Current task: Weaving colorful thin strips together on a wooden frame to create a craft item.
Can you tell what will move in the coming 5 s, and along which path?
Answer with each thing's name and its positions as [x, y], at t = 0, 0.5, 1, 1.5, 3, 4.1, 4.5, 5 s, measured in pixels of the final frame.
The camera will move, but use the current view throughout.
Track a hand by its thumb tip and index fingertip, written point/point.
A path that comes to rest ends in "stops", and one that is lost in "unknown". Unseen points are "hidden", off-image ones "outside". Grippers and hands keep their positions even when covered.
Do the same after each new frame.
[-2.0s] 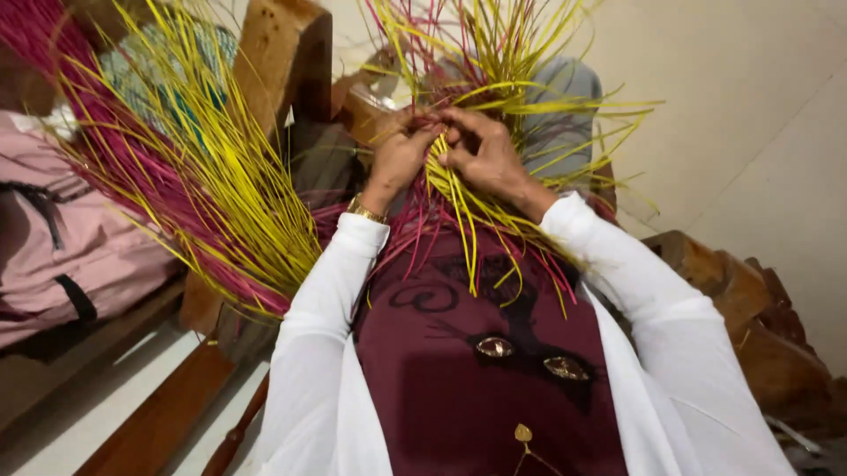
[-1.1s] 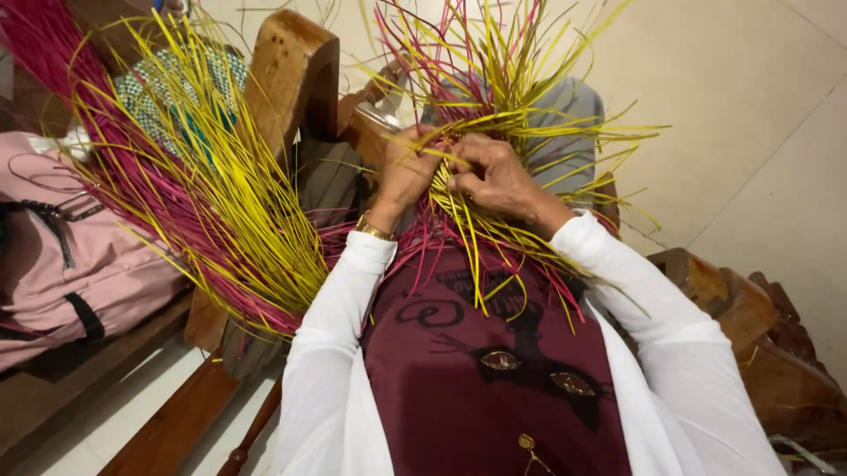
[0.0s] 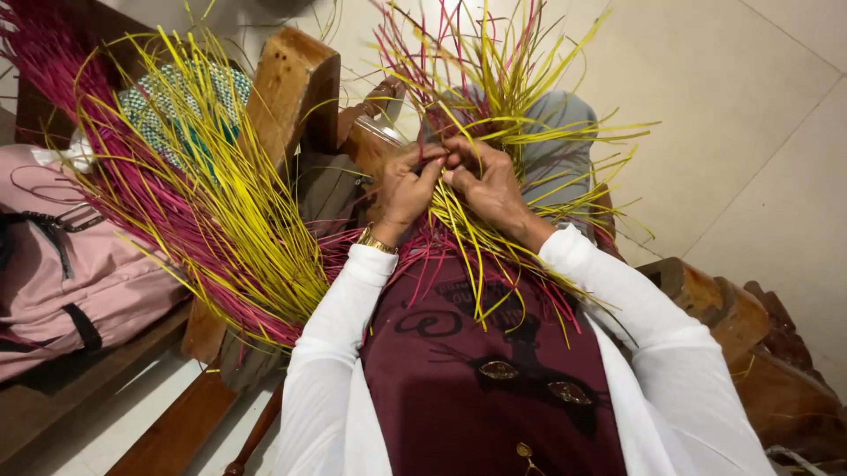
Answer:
left hand: [440, 160]/[447, 154] [441, 157]/[436, 152] [439, 163]/[442, 161] [447, 152]/[447, 146] [445, 141]/[449, 145] [453, 154]/[456, 157] [454, 143]/[457, 142] [385, 130]/[379, 144]
right hand: [446, 177]/[444, 152] [455, 161]/[453, 156] [445, 192]/[442, 184] [452, 164]/[451, 154] [465, 180]/[467, 191] [476, 179]/[468, 188] [438, 208]/[441, 193] [464, 219]/[450, 221]

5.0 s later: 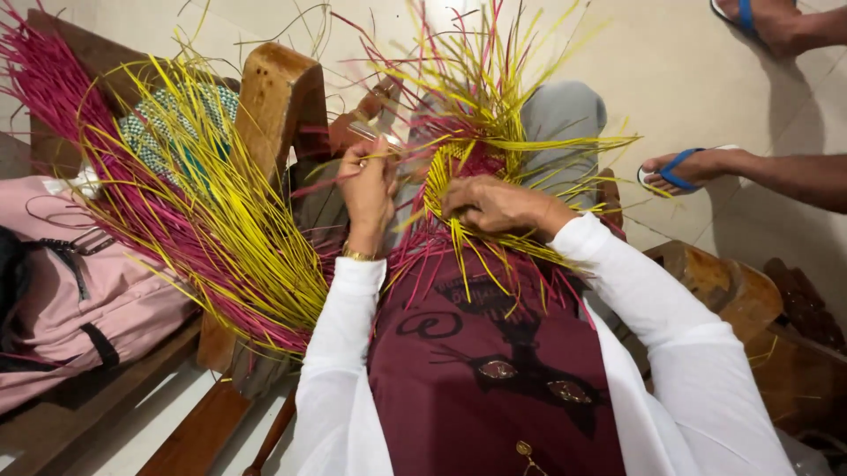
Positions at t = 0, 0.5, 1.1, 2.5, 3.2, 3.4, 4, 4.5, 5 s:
partly woven yellow and pink straw piece: [468, 177] [474, 177] [476, 189] [478, 176] [479, 183] [475, 181] [496, 185] [508, 191] [507, 192]
left hand: [379, 135]/[375, 150] [454, 150]/[461, 133] [478, 228]/[479, 204] [432, 142]/[446, 134] [451, 185]/[444, 168] [422, 221]/[390, 238] [476, 162]/[492, 159] [493, 204]/[500, 178] [497, 200]/[513, 179]
right hand: [462, 218]/[448, 221] [457, 240]/[458, 228] [480, 175]/[469, 160] [455, 218]/[463, 203] [478, 221]/[482, 222] [481, 215]/[479, 212] [472, 221]/[468, 214] [517, 217]/[499, 208] [485, 123]/[478, 102]

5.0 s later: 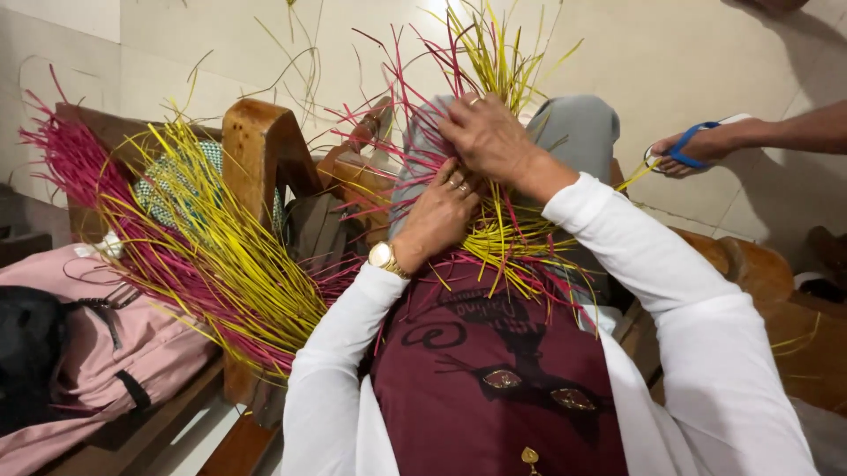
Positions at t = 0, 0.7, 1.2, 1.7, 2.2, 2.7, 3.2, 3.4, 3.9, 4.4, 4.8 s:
partly woven yellow and pink straw piece: [482, 196] [471, 184] [473, 181] [477, 169] [476, 170] [483, 168] [482, 168] [480, 167] [487, 167] stops
left hand: [472, 205]/[485, 182] [403, 172]/[404, 166] [432, 155]/[433, 148] [442, 182]/[439, 178] [342, 204]/[340, 203] [403, 167]/[404, 155] [432, 187]/[440, 179] [419, 183]/[430, 175] [448, 182]/[459, 185] [429, 169]/[432, 172] [446, 183]/[452, 183]
right hand: [450, 131]/[438, 112] [452, 182]/[454, 196] [468, 151]/[462, 153] [463, 195]/[465, 169] [461, 191]/[466, 160] [467, 184]/[454, 175] [458, 209]/[448, 207] [461, 207]/[452, 203] [452, 202]/[451, 221] [458, 202]/[460, 202] [460, 201]/[460, 200]

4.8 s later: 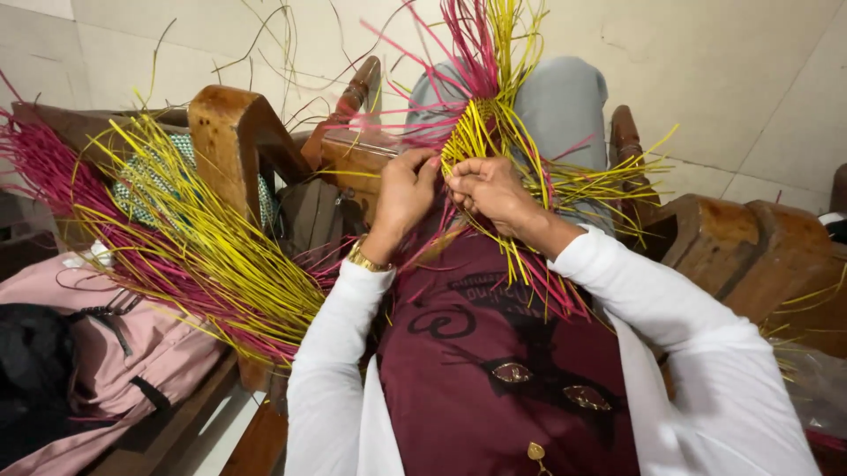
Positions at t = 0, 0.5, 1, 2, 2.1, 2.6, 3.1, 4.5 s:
right hand: [451, 181]/[452, 179] [430, 93]/[404, 96] [442, 161]/[434, 152] [454, 178]/[445, 173] [441, 170]/[431, 154] [452, 178]/[452, 172] [449, 181]/[453, 178] [448, 170]/[441, 165]

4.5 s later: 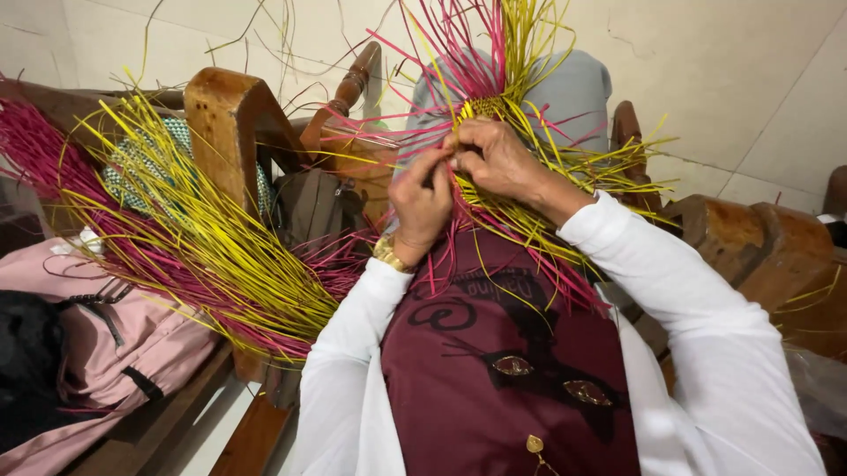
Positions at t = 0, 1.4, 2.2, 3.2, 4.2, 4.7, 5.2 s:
left hand: [444, 161]/[452, 152] [433, 152]/[444, 152] [446, 158]/[450, 149] [443, 158]/[440, 152] [432, 153]/[434, 163] [434, 151]/[444, 151] [436, 151]/[443, 150]
right hand: [452, 161]/[445, 155] [447, 164]/[444, 176] [461, 95]/[459, 111] [460, 152]/[444, 145] [436, 177]/[428, 179] [434, 141]/[435, 138] [459, 140]/[459, 145]

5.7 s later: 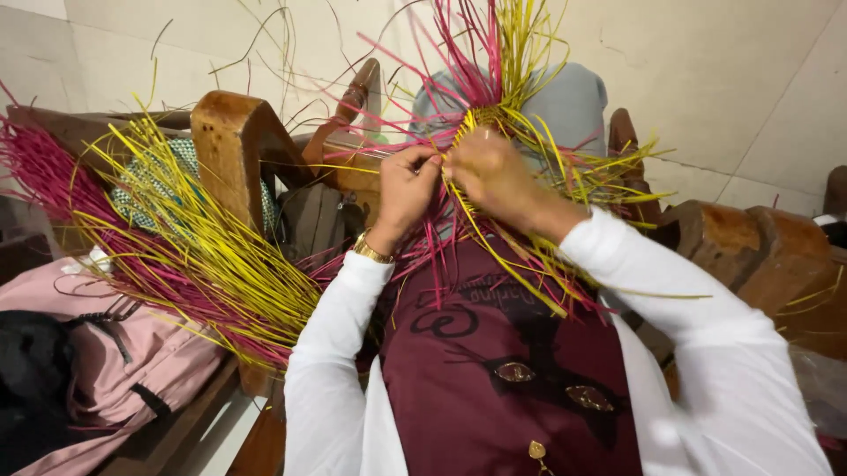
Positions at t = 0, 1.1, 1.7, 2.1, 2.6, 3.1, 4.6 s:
partly woven yellow and pink straw piece: [482, 145] [482, 146] [484, 150] [484, 147] [483, 147] [485, 151] [485, 162]
left hand: [434, 163]/[441, 161] [450, 157]/[444, 155] [450, 166]/[441, 164] [444, 156]/[445, 154] [434, 159]/[438, 166] [445, 164]/[448, 167] [446, 168]/[451, 169]
right hand: [446, 168]/[451, 170] [453, 151]/[451, 148] [453, 159]/[449, 152] [447, 155]/[445, 151] [446, 167]/[443, 162] [444, 153]/[439, 136] [430, 145]/[427, 151]

